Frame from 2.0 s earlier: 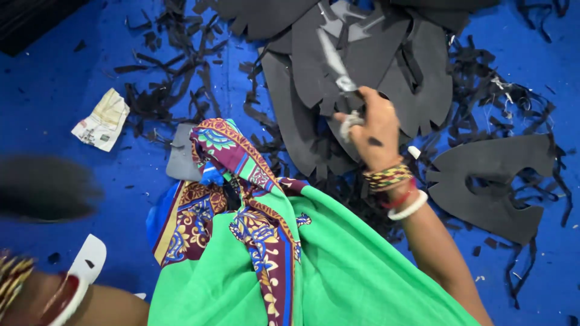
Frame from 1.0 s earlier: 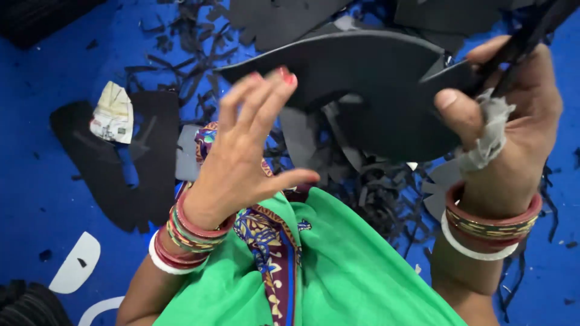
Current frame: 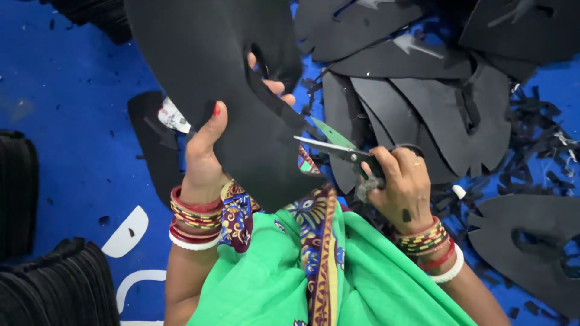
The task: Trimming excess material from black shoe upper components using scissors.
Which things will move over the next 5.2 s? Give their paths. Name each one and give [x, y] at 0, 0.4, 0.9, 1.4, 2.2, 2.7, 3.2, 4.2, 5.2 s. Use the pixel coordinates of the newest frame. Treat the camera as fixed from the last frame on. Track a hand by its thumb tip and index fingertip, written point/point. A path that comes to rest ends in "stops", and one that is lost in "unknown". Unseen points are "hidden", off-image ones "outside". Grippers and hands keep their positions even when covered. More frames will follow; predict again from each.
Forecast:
metal scissors: [353, 157] [349, 152] [355, 141] [357, 141] [366, 170] [386, 149] [350, 137] [364, 145] [350, 151]
black shoe upper: [236, 91] [228, 90] [234, 86] [243, 86] [280, 111] [261, 95] [254, 111] [265, 98] [268, 82]
left hand: [215, 104]/[248, 61] [204, 102]/[234, 58] [213, 106]/[239, 58] [237, 111]/[252, 59] [257, 121]/[297, 123] [260, 122]/[288, 96] [260, 132]/[264, 73] [259, 140]/[275, 116] [265, 115]/[284, 77]
right hand: [364, 167]/[374, 150] [358, 165]/[366, 146] [357, 160]/[368, 137] [375, 150]/[379, 135] [390, 169]/[386, 155] [400, 164]/[393, 145] [370, 149]/[374, 131] [388, 150]/[388, 134] [368, 166]/[368, 146]

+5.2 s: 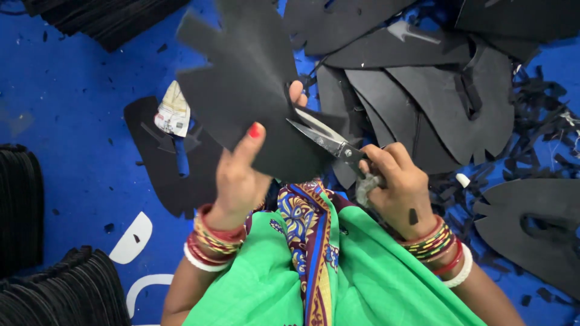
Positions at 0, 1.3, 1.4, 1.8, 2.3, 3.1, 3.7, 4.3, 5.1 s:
metal scissors: [347, 152] [367, 135] [326, 138] [303, 146] [362, 167] [357, 159] [361, 158] [337, 116] [280, 232]
black shoe upper: [258, 91] [294, 122] [297, 130] [316, 107] [280, 118] [280, 110] [284, 106] [287, 104] [259, 128]
left hand: [257, 123]/[274, 84] [257, 167]/[273, 134] [274, 174]/[289, 143] [305, 159]/[310, 145] [268, 143]/[281, 125] [288, 155]/[291, 143] [295, 147]/[301, 135] [317, 165]/[327, 147] [280, 155]/[309, 138]
right hand: [367, 167]/[364, 147] [348, 169]/[368, 138] [330, 168]/[343, 133] [343, 164]/[332, 139] [375, 178]/[378, 155] [396, 171]/[378, 150] [393, 176]/[384, 156] [343, 154]/[351, 129] [311, 221]/[302, 203]

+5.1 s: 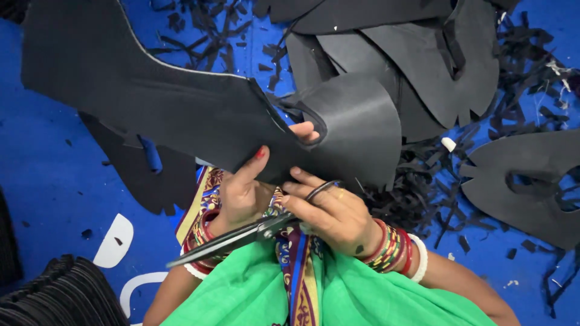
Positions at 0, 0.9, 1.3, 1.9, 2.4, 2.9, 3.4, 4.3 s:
metal scissors: [267, 228] [342, 153] [342, 145] [333, 139] [328, 134] stops
black shoe upper: [236, 118] [237, 115] [223, 116] [234, 106] [237, 103] [242, 107] [239, 112] [237, 116]
left hand: [261, 147]/[292, 125] [268, 146]/[280, 112] [259, 139]/[270, 115] [256, 132]/[265, 100] [272, 141]/[277, 108] [268, 143]/[277, 122] [270, 144]/[275, 118] [276, 149]/[281, 125]
right hand: [300, 214]/[288, 197] [369, 174]/[362, 149] [379, 179]/[366, 146] [360, 178]/[355, 138] [354, 176]/[353, 133] [355, 165]/[353, 132] [360, 166]/[354, 138] [352, 162]/[352, 136]

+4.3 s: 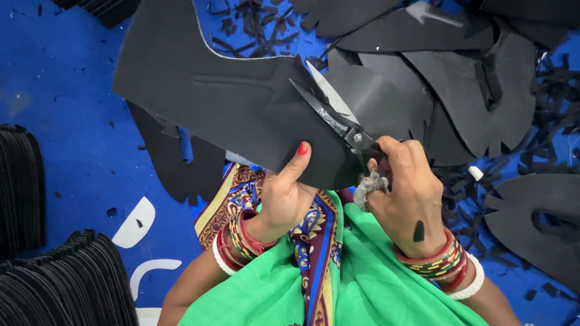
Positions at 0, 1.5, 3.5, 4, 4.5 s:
metal scissors: [357, 138] [380, 165] [495, 121] [523, 71] [524, 58]
black shoe upper: [267, 113] [132, 140] hidden hidden hidden
left hand: [302, 148]/[309, 126] [214, 149]/[171, 108] unknown
right hand: [376, 169]/[379, 143] [385, 167]/[399, 148] [481, 147]/[496, 129] [477, 106]/[518, 79] [481, 99]/[497, 79]

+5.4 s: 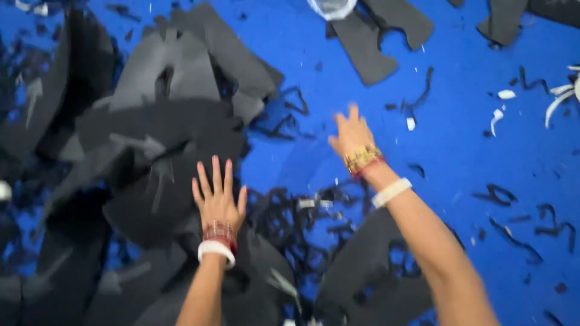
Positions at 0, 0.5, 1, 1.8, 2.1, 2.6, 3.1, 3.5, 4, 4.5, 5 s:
metal scissors: [292, 292] [292, 292] [292, 292] [292, 292] [292, 292] [292, 292] [292, 292] [295, 283] [292, 290] [317, 285] outside
black shoe upper: [268, 184] [268, 184] [268, 184] [268, 184] [268, 184] [268, 184] [268, 184] [268, 184] [247, 228] [183, 264] [84, 294]
clear plastic bag with white pieces: [332, 7] outside [277, 84] outside outside [305, 300] hidden hidden hidden hidden hidden
left hand: [246, 188]/[229, 160] [250, 204]/[233, 178] [272, 184]/[221, 146] [184, 223]/[191, 223] [117, 258]/[147, 237] [99, 233]/[115, 214] unknown
right hand: [332, 140]/[337, 118] [304, 45]/[314, 29] [302, 53]/[322, 33] [269, 259]/[286, 213] [316, 236]/[299, 213] [324, 202]/[330, 195] unknown

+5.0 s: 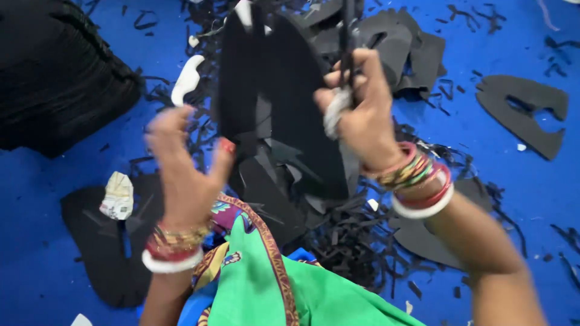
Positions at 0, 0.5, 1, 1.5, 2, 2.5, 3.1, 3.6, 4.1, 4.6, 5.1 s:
metal scissors: [347, 63] [293, 145] [276, 188] [280, 173] [277, 177] [272, 197] [274, 187] [267, 179] [279, 175] [290, 182] [284, 190]
black shoe upper: [281, 109] [205, 167] [142, 180] [156, 175] [177, 171] [193, 178] [206, 181] [166, 175] [179, 175] [167, 171] [190, 180]
left hand: [229, 146]/[204, 111] [197, 179]/[231, 144] [155, 188]/[174, 138] [173, 189]/[183, 140] [187, 186]/[194, 141] [187, 179]/[228, 158] [206, 170]/[243, 167] [193, 183]/[196, 138] [198, 202]/[213, 165] [166, 181]/[197, 143] [187, 192]/[214, 154]
right hand: [315, 103]/[338, 74] [293, 189]/[301, 140] [314, 193]/[306, 171] [314, 184]/[311, 160] [321, 182]/[309, 163] [330, 195]/[314, 181] [336, 178]/[318, 168] [298, 190]/[290, 169] [301, 194]/[298, 170] [332, 191]/[324, 172] [324, 187]/[318, 174]

